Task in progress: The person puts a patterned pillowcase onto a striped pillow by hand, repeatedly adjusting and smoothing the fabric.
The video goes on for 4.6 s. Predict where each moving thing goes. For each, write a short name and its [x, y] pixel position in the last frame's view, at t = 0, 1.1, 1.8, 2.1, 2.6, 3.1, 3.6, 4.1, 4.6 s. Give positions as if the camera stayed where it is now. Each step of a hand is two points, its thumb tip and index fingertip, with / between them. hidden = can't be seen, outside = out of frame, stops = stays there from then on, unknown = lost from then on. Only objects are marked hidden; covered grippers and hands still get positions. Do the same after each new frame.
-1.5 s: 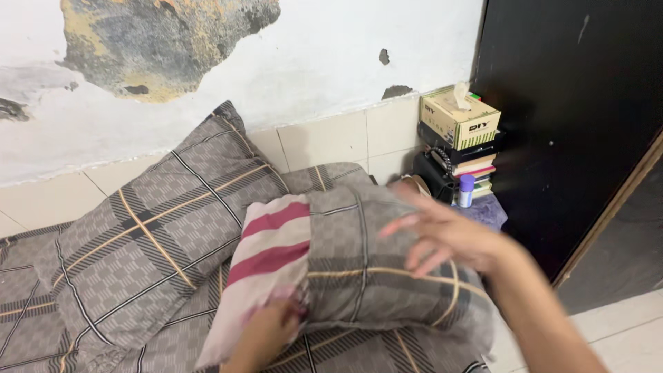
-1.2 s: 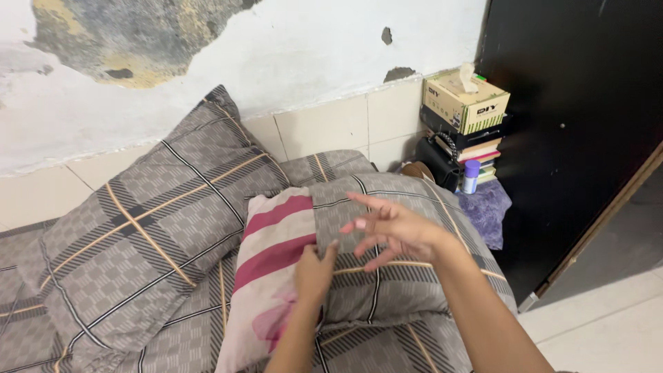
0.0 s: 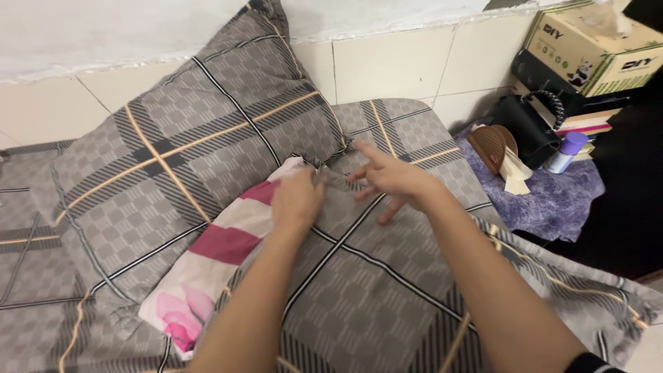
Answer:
pink and white striped pillow: [223, 249] [206, 261] [234, 213] [253, 198] [189, 241] [177, 272] [146, 322] [148, 296] [153, 312]
gray plaid pillowcase: [378, 285] [377, 299] [331, 283] [337, 285] [355, 263] [362, 269] [369, 322] [344, 306] [367, 321]
left hand: [322, 179]/[308, 177] [228, 291]/[219, 301] [199, 255]/[190, 266] [228, 225]/[220, 230] [254, 165]/[248, 172] [243, 200]/[236, 198] [337, 368]/[312, 316] [241, 280]/[239, 277] outside/[305, 325]
right hand: [364, 176]/[354, 143] [349, 206]/[331, 204] [301, 229]/[292, 224] [318, 228]/[305, 218] [345, 150]/[338, 127] [366, 193]/[348, 170] [456, 242]/[409, 158] [473, 251]/[450, 169] [444, 269]/[393, 211]

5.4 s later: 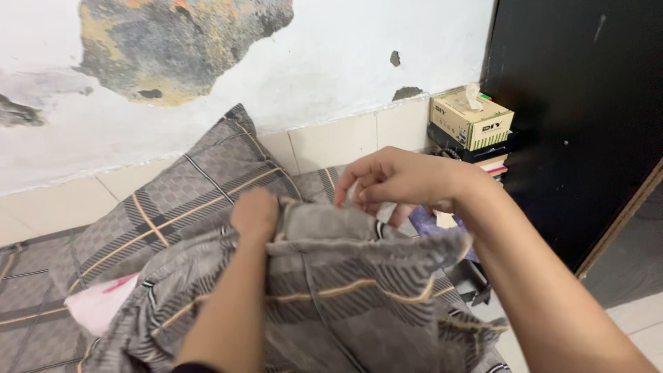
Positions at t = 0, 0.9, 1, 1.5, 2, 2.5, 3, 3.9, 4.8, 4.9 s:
pink and white striped pillow: [102, 300] [100, 305] [94, 323] [94, 333] [110, 325] [118, 322] [145, 245] hidden hidden hidden
gray plaid pillowcase: [306, 295] [304, 267] [301, 282] [307, 298] [303, 297] [313, 285] [310, 270] [321, 311] [310, 299] [307, 302]
left hand: [270, 194]/[265, 200] [261, 229]/[251, 229] [235, 236]/[233, 233] [210, 253]/[200, 266] [219, 263]/[212, 275] [206, 323]/[187, 310] [280, 302]/[241, 279] [291, 269]/[266, 261] [237, 280]/[227, 286] [247, 275]/[235, 276]
right hand: [369, 203]/[347, 204] [390, 168]/[398, 146] [372, 181]/[372, 146] [333, 219]/[334, 192] [358, 209]/[366, 189] [353, 211]/[375, 178] [373, 193]/[384, 167] [381, 218]/[378, 184] [361, 235]/[367, 215] [361, 244]/[365, 219]

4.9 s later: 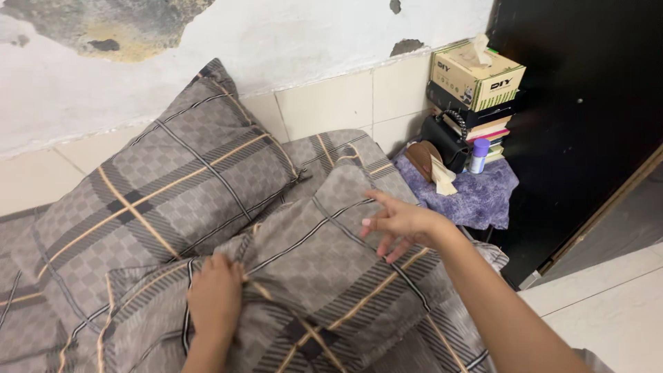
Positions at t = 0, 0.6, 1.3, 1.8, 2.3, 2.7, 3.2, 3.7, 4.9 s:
gray plaid pillowcase: [306, 285] [302, 283] [303, 290] [295, 283] [299, 295] [285, 293] [298, 289] [300, 276] [170, 135]
left hand: [239, 260]/[225, 261] [257, 321]/[256, 316] [274, 257]/[244, 250] [222, 274]/[215, 279] [186, 343]/[139, 360] [103, 329]/[88, 341] [148, 290]/[129, 303] [152, 293]/[143, 302] outside
right hand: [365, 224]/[367, 195] [442, 178]/[431, 166] [345, 232]/[343, 187] [319, 218]/[330, 193] [297, 272]/[296, 229] [283, 252]/[296, 216] [289, 265]/[278, 239] [305, 257]/[297, 249] [558, 28]/[478, 1]

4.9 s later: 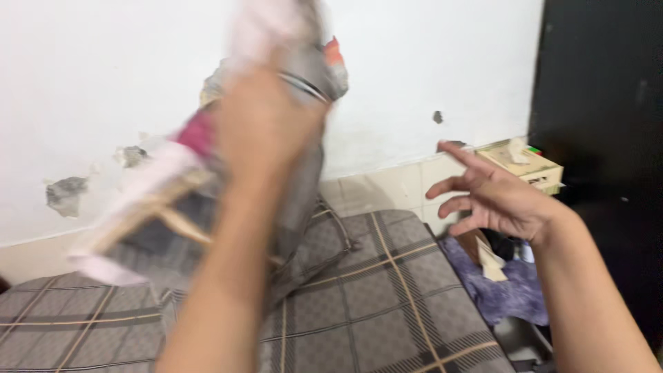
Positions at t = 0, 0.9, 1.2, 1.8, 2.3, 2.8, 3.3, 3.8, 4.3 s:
pink and white striped pillow: [176, 161] [393, 352] [397, 341] [396, 341] [423, 304] [405, 358] [415, 360] [412, 371] [417, 339]
gray plaid pillowcase: [269, 207] [269, 308] [285, 301] [278, 293] [310, 271] [300, 294] [293, 308] [283, 320] [300, 283]
left hand: [314, 107]/[282, 63] [354, 324]/[349, 328] [410, 338]/[403, 334] [363, 289]/[355, 280] [405, 286]/[404, 287] [373, 357]/[351, 334] outside [259, 359]/[233, 367] [258, 277]/[244, 265]
right hand: [463, 166]/[437, 145] [392, 281]/[381, 266] [417, 282]/[407, 269] [385, 305]/[376, 284] [398, 316]/[406, 313] [408, 329]/[410, 307] [391, 324]/[391, 308] [370, 307]/[351, 273] [393, 260]/[396, 242]

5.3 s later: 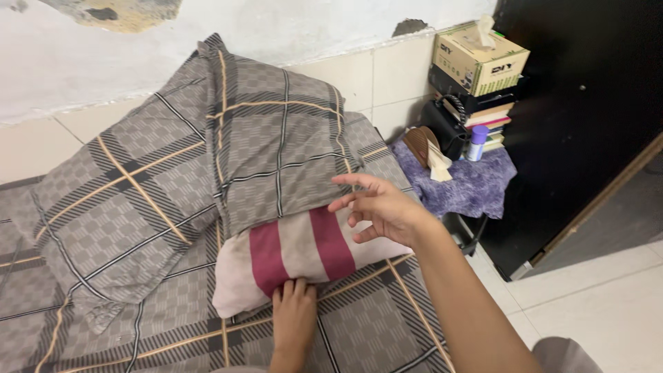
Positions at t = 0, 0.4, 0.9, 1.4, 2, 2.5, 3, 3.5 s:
pink and white striped pillow: [300, 249] [293, 241] [290, 264] [304, 256] [263, 217] [245, 220] [243, 234] [237, 242]
gray plaid pillowcase: [282, 145] [291, 138] [287, 153] [294, 154] [292, 136] [285, 142] [283, 154] [276, 156]
left hand: [312, 298]/[310, 290] [303, 293]/[298, 292] [317, 314]/[313, 289] [329, 308]/[327, 300] [282, 261]/[274, 251] [249, 264]/[233, 254] [233, 292]/[219, 276] [175, 286]/[129, 271]
right hand: [352, 208]/[336, 180] [357, 225]/[340, 204] [331, 279]/[311, 263] [368, 244]/[350, 231] [309, 254]/[286, 219] [272, 251]/[274, 206] [279, 275]/[256, 253] [291, 289]/[287, 293]

